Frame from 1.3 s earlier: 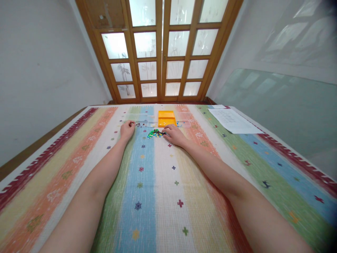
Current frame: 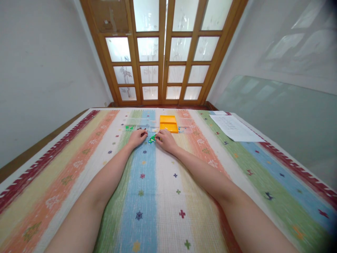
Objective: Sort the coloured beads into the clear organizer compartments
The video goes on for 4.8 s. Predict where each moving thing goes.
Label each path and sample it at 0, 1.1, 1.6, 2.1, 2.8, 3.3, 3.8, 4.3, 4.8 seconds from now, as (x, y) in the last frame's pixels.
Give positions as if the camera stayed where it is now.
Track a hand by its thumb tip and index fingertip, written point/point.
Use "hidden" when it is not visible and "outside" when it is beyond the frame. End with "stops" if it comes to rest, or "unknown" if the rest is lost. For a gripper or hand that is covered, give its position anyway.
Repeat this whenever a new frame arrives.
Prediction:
small light blue bead: (156, 137) (174, 126) hidden hidden hidden hidden hidden hidden hidden
small pale bead: hidden hidden hidden hidden (158, 138) (151, 128) (151, 126) hidden hidden
left hand: (147, 135)/(148, 135) (154, 139)/(155, 138) (159, 143)/(161, 142) (158, 142)/(160, 142) (158, 140)/(159, 141) (151, 129)/(152, 130) (149, 127)/(151, 124) (151, 132)/(153, 132) (155, 139)/(156, 139)
right hand: (156, 138)/(156, 139) (175, 126)/(173, 126) (168, 131)/(166, 131) (166, 132)/(165, 132) (166, 132)/(164, 133) stops

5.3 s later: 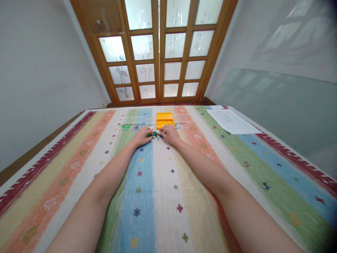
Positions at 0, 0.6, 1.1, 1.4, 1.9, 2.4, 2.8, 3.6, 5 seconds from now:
small yellow bead: hidden (153, 133) (153, 131) (148, 127) hidden hidden hidden hidden hidden
left hand: (152, 137)/(153, 137) (153, 137)/(155, 138) (152, 133)/(153, 133) (147, 130)/(149, 129) (147, 129)/(149, 123) (146, 131)/(150, 128) (148, 135)/(151, 134) (148, 134)/(150, 135) (147, 128)/(147, 128)

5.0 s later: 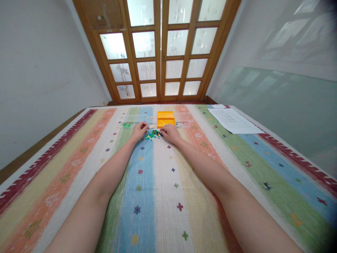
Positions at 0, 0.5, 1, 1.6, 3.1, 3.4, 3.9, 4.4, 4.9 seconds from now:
small green bead: (147, 125) (123, 121) (124, 121) hidden hidden hidden hidden hidden hidden
left hand: (148, 126)/(148, 127) (122, 119)/(123, 121) (122, 121)/(124, 119) (144, 132)/(146, 131) (142, 125)/(141, 125) (139, 123)/(138, 122) (138, 123)/(138, 121) (138, 124)/(138, 120) (139, 125)/(140, 123)

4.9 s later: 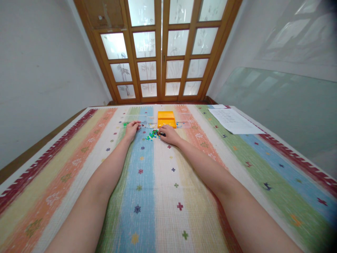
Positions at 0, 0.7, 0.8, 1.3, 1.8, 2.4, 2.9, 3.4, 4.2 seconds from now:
left hand: (139, 124)/(141, 122) (146, 130)/(150, 129) (148, 131)/(151, 130) (156, 134)/(158, 133) (158, 133)/(159, 134) (150, 128)/(151, 128) (150, 124)/(150, 125) (157, 137)/(160, 137) (158, 133)/(159, 134)
right hand: (161, 135)/(159, 135) (159, 135)/(158, 136) (160, 135)/(158, 136) (159, 133)/(159, 133) (159, 133)/(159, 134) (160, 131)/(160, 132) (161, 130)/(161, 132) (168, 126)/(167, 128) (165, 127)/(164, 129)

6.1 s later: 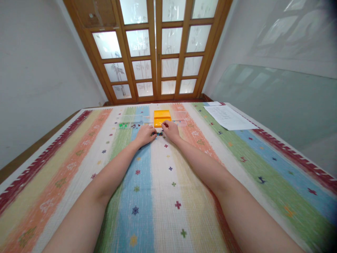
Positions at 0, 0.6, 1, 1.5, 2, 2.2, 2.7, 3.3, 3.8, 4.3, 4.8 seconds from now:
small white bead: hidden hidden (160, 134) (156, 128) (145, 123) hidden hidden hidden hidden hidden hidden
left hand: (156, 135)/(157, 135) (160, 137)/(162, 138) (159, 137)/(161, 138) (156, 131)/(157, 132) (145, 124)/(146, 123) (146, 124)/(147, 121) (151, 129)/(153, 127) (156, 135)/(157, 135) (155, 135)/(157, 135) (156, 135)/(158, 136) (154, 131)/(156, 131)

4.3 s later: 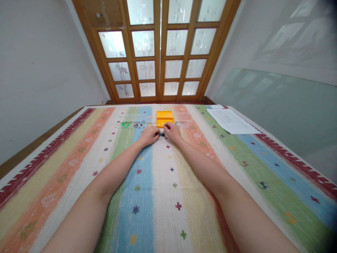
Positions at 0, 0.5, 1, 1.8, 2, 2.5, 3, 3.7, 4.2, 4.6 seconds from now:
small yellow bead: (159, 134) (156, 129) (154, 125) (151, 123) hidden hidden hidden hidden hidden hidden
small pale bead: hidden hidden hidden hidden hidden hidden hidden (157, 129) (150, 123) (149, 122)
left hand: (158, 135)/(161, 136) (156, 131)/(158, 131) (153, 127)/(156, 127) (148, 126)/(152, 121) (149, 126)/(151, 119) (158, 134)/(160, 135) (157, 138)/(161, 138) (157, 131)/(158, 132) (149, 125)/(151, 125) (147, 125)/(150, 122)

